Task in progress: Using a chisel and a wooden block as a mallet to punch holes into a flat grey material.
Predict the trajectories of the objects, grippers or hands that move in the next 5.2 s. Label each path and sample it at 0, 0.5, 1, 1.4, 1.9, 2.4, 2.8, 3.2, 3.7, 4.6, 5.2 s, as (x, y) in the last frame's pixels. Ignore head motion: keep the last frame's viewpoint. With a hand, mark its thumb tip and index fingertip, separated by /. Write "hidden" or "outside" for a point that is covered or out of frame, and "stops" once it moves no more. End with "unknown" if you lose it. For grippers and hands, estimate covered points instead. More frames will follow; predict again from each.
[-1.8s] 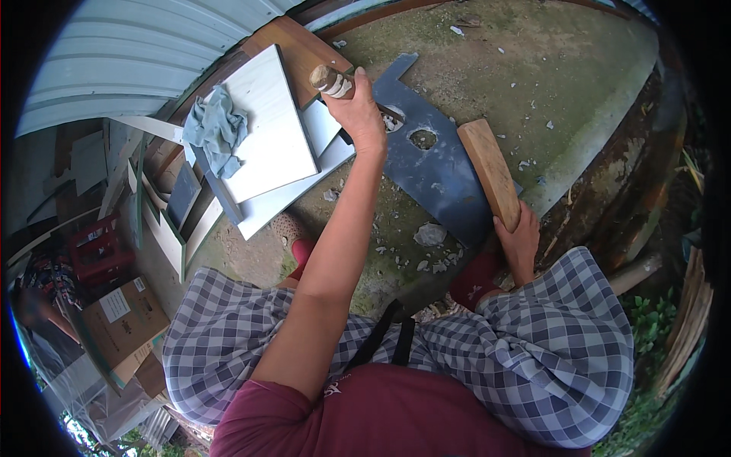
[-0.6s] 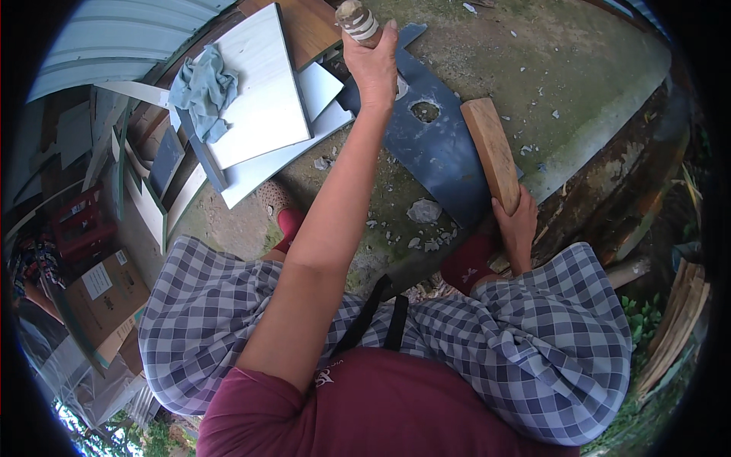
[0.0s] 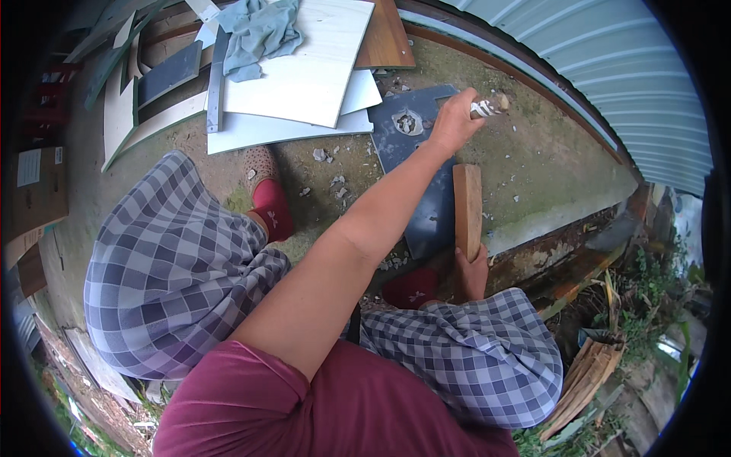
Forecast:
chisel with taped wooden handle: (477, 110) (476, 123) (474, 118) (469, 107) (463, 99) (469, 106) (471, 114) stops
long wooden block: (467, 210) (638, 156) (609, 143) (512, 135) (492, 141) (504, 126) (497, 135) stops
left hand: (482, 119)/(473, 102) (480, 130)/(475, 117) (475, 126)/(470, 111) (472, 116)/(466, 100) (466, 107)/(458, 92) (473, 117)/(465, 102) stops
right hand: (460, 249)/(477, 240) (622, 160)/(623, 150) (589, 148)/(596, 137) (504, 156)/(527, 142) (484, 156)/(509, 141) (512, 148)/(544, 135) (486, 158)/(512, 137) (482, 160)/(510, 139) stops

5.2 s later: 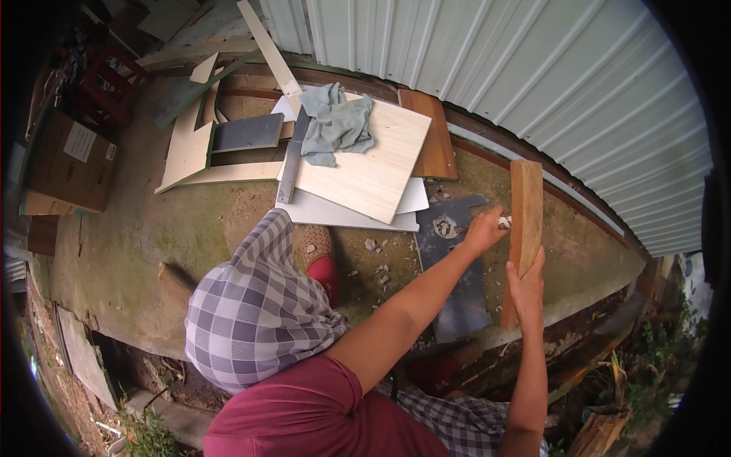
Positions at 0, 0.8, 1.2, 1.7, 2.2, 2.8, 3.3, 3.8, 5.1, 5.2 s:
chisel with taped wooden handle: (503, 223) (494, 221) (490, 216) (502, 221) (498, 268) (469, 193) (475, 200) (466, 199) (507, 243) (507, 241)
long wooden block: (524, 240) (526, 242) (522, 244) (533, 268) (541, 284) (535, 281) (532, 284) (529, 286) (592, 288) (599, 300)
left hand: (508, 230)/(501, 215) (501, 230)/(501, 213) (500, 230)/(496, 219) (505, 230)/(499, 218) (491, 266)/(496, 258) (484, 202)/(478, 204) (487, 212)/(480, 200) (485, 201)/(475, 205) (510, 248)/(507, 234) (509, 248)/(505, 234)
right hand: (511, 264)/(541, 244) (522, 270)/(543, 241) (513, 265)/(532, 247) (526, 280)/(544, 267) (528, 305)/(547, 292) (521, 301)/(541, 291) (518, 306)/(538, 295) (517, 306)/(536, 296) (565, 300)/(576, 286) (573, 301)/(581, 287)

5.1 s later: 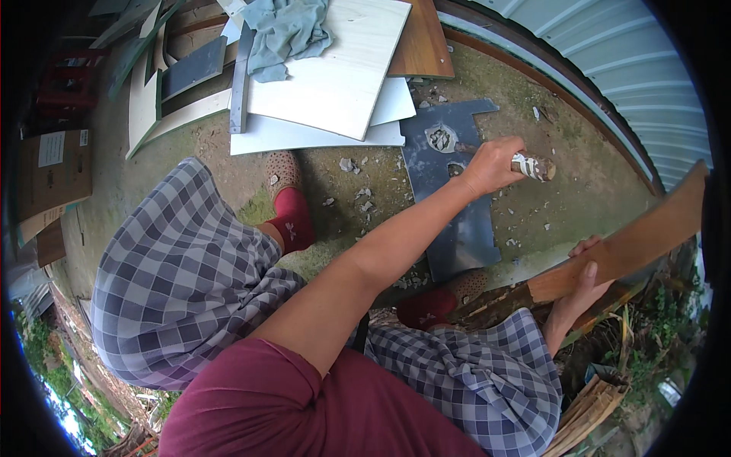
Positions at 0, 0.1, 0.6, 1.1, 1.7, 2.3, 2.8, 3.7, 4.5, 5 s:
chisel with taped wooden handle: (519, 163) (519, 161) (516, 155) (519, 157) (529, 176) (409, 54) (469, 92) (478, 101) (493, 101) (498, 105)
long wooden block: (623, 254) (628, 275) (625, 275) (549, 212) (542, 236) (544, 245) (537, 240) hidden (625, 213) (612, 193)
left hand: (523, 171)/(519, 152) (522, 170)/(517, 151) (520, 166)/(515, 148) (522, 165)/(517, 148) (523, 180)/(522, 170) (442, 59)/(431, 59) (489, 112)/(480, 108) (500, 114)/(487, 119) (508, 122)/(496, 115) (509, 127)/(499, 117)
right hand: (587, 262)/(602, 241) (597, 270)/(608, 246) (593, 269)/(600, 245) (525, 241)/(552, 225) (531, 248)/(546, 238) (532, 255)/(543, 249) (525, 252)/(538, 246) unknown

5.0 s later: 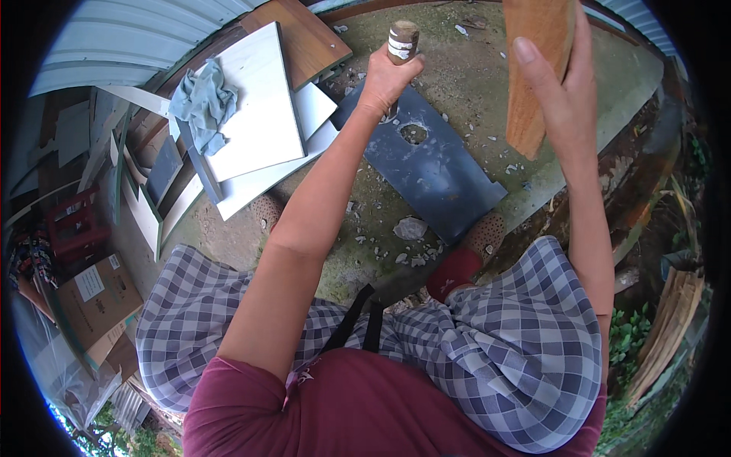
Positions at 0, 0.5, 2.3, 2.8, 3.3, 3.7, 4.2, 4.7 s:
chisel with taped wooden handle: (400, 49) (407, 57) (361, 55) (366, 51) (365, 69) (351, 76) (347, 71) (345, 72)
long wooden block: (540, 51) (457, 53) (538, 124) (598, 76) (548, 76) (553, 122) (539, 127) (534, 131)
left hand: (423, 62)/(412, 58) (427, 69)/(416, 62) (387, 55)/(379, 61) (392, 58)/(387, 66) (388, 67)/(380, 72) (380, 67)/(374, 73) (373, 63)/(365, 67) (371, 64)/(357, 64)
right hand: (501, 49)/outside (472, 78)/(503, 36) (531, 156)/(552, 129) (586, 29)/outside (527, 79)/(549, 11) (547, 152)/(565, 128) (534, 161)/(549, 137) (528, 163)/(546, 137)

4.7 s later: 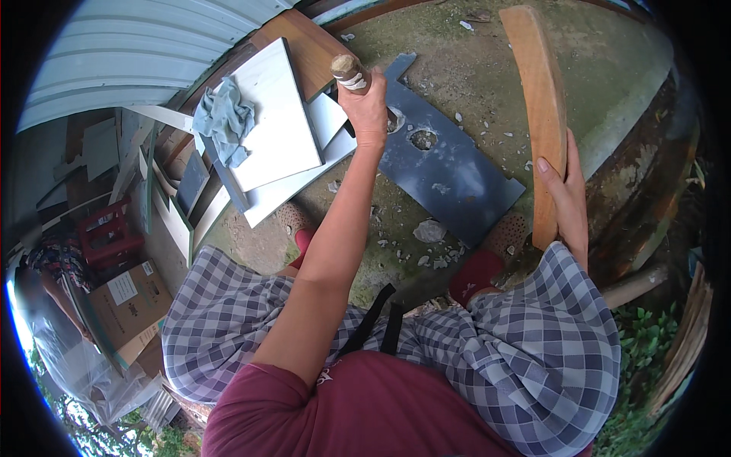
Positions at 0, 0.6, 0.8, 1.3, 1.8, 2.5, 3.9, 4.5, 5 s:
chisel with taped wooden handle: (354, 80) (364, 76) (357, 76) (349, 94) (337, 127) (333, 107) (332, 106) (351, 105) (343, 105)
long wooden block: (547, 123) (538, 130) (529, 130) (519, 129) (517, 137) (526, 139) (520, 141) (515, 146) (328, 95)
left hand: (378, 70)/(365, 71) (383, 66)/(370, 64) (376, 68)/(363, 66) (365, 80)/(362, 87) (351, 106)/(348, 114) (349, 90)/(341, 94) (351, 81)/(331, 90) (368, 89)/(358, 94) (383, 95)/(370, 93)
right hand: (542, 158)/(562, 129) (536, 160)/(556, 130) (529, 161)/(548, 130) (521, 159)/(537, 129) (516, 167)/(534, 136) (523, 170)/(542, 140) (518, 173)/(536, 140) (512, 176)/(530, 142) (440, 160)/(423, 57)

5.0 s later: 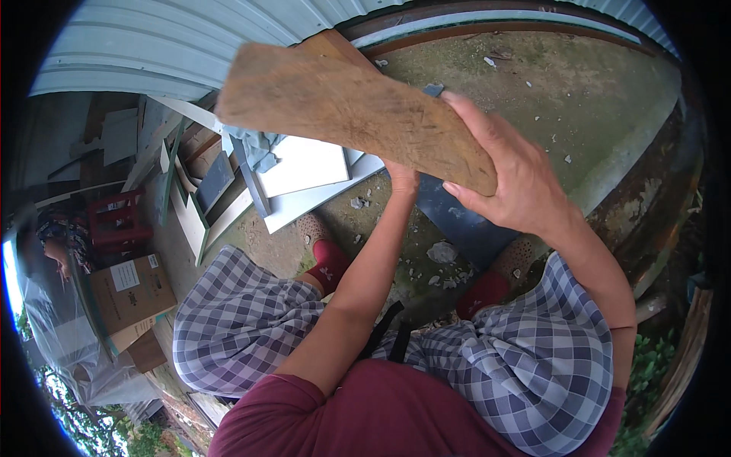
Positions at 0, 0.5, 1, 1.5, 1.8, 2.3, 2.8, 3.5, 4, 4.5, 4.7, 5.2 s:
chisel with taped wooden handle: (373, 126) (366, 125) (358, 124) (362, 123) (361, 124) (372, 116) (390, 113) (398, 112) (393, 111) (374, 117) (379, 108) (384, 105)
long wooden block: (371, 114) (404, 129) (545, 149) (552, 153) (547, 156) (533, 156) (421, 61) outside (381, 90) (378, 70) (439, 102) (454, 99)
left hand: (411, 121)/(398, 118) (421, 131)/(405, 124) (377, 110)/(375, 116) (380, 108)/(378, 115) (379, 107)/(378, 115) (389, 102)/(381, 108) (398, 103)/(388, 106) (410, 103)/(399, 106) (408, 101)/(393, 98) (391, 104)/(386, 109) (397, 100)/(390, 103) (403, 98)/(394, 98)
right hand: (462, 182)/(455, 91) (451, 177)/(447, 98) (539, 186)/(564, 150) (546, 190)/(569, 159) (542, 193)/(564, 162) (529, 192)/(552, 159) (467, 165)/(484, 19) (382, 79)/outside (401, 129)/(385, 47) (329, 117)/outside (325, 73)/outside (346, 90)/outside

